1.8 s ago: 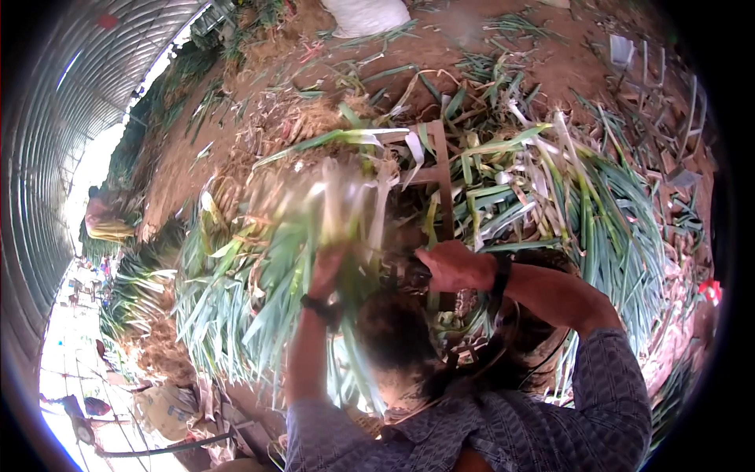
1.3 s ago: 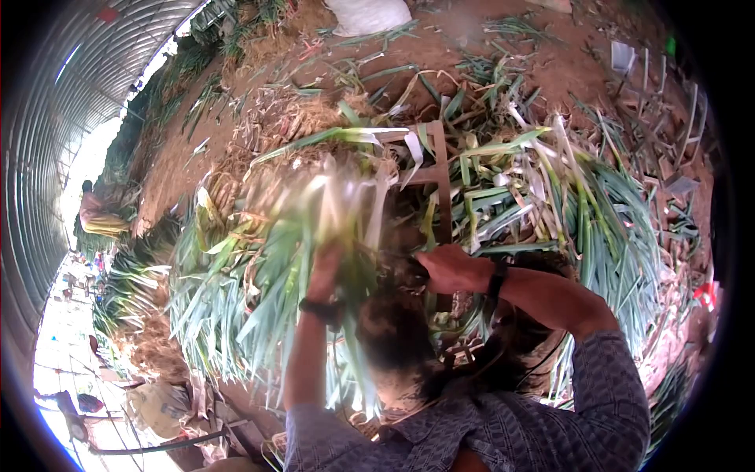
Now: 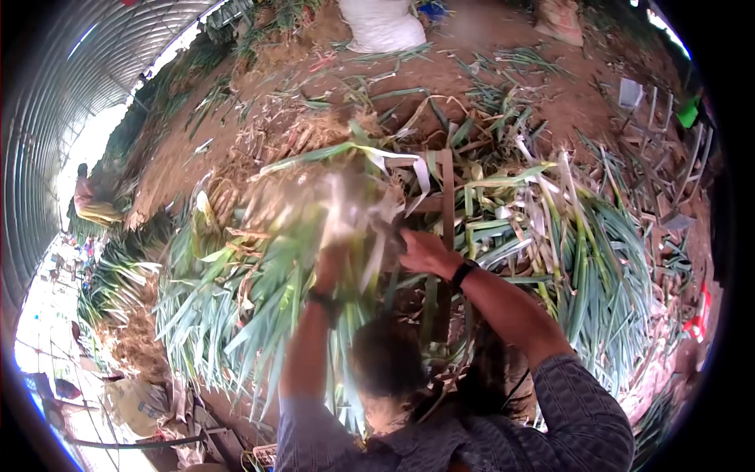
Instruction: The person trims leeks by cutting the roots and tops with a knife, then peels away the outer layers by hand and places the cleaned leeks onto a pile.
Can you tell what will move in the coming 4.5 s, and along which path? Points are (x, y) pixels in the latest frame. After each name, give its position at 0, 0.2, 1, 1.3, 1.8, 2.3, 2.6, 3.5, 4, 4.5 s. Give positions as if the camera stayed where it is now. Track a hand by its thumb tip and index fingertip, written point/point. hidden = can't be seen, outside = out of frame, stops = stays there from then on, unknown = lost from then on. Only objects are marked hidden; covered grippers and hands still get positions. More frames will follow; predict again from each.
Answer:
knife with dark handle: (385, 229) (382, 218) (388, 261) (387, 263) (395, 267) (393, 240) (392, 239) (362, 254) (353, 259) (377, 235)
leek with long white stem: (336, 260) (334, 258) (316, 271) (325, 279) (329, 280) (337, 288) (336, 291) (304, 341) (319, 340) (251, 380)
left hand: (348, 242)/(350, 242) (348, 243)/(348, 241) (326, 256)/(323, 262) (337, 267)/(337, 270) (345, 270)/(335, 274) (358, 283)/(347, 283) (349, 285)/(352, 289) (304, 353)/(308, 353) (317, 348)/(322, 352) (251, 389)/(256, 392)
right hand: (401, 256)/(406, 244) (393, 242)/(399, 233) (417, 286)/(416, 276) (421, 291)/(422, 283) (422, 284)/(425, 273) (415, 262)/(420, 253) (418, 265)/(423, 256) (388, 271)/(389, 262) (387, 276)/(380, 263) (395, 249)/(399, 247)

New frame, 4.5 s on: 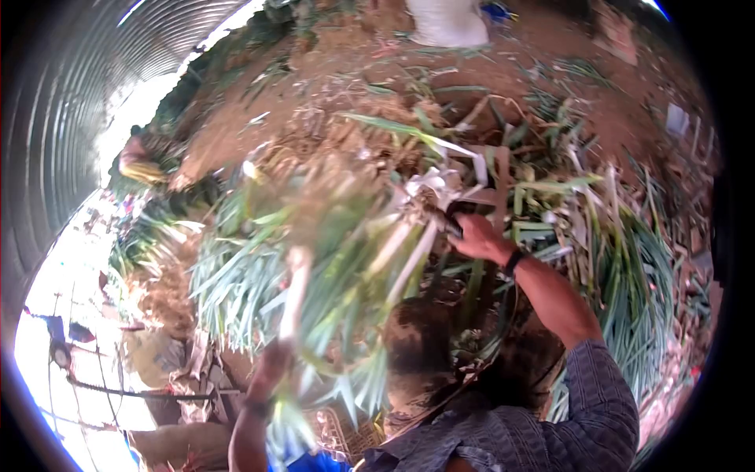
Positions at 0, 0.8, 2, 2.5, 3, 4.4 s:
knife with dark handle: (436, 214) (498, 152) (449, 230) (431, 217) (419, 219) (422, 212)
leek with long white stem: (287, 340) (378, 288) (360, 252) (375, 252) (372, 260) (380, 273)
left hand: (285, 348)/(289, 353) (383, 295)/(383, 295) (363, 250)/(359, 247) (389, 242)/(380, 241) (379, 253)/(371, 252) (395, 271)/(384, 272)
right hand: (452, 228)/(455, 228) (505, 205)/(499, 195) (483, 259)/(480, 246) (460, 249)/(466, 239) (449, 250)/(458, 237) (449, 251)/(460, 239)

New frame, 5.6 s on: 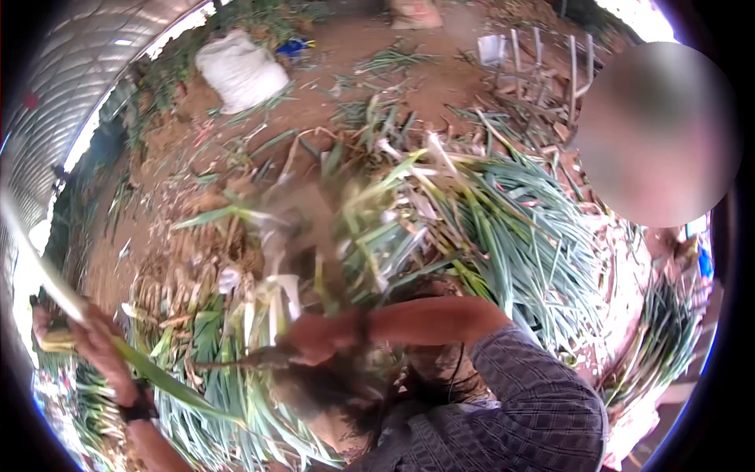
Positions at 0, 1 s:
knife with dark handle: (250, 360) (299, 301)
left hand: (88, 318)/(89, 305) (238, 361)/(240, 360)
right hand: (293, 358)/(290, 346) (320, 319)/(331, 309)

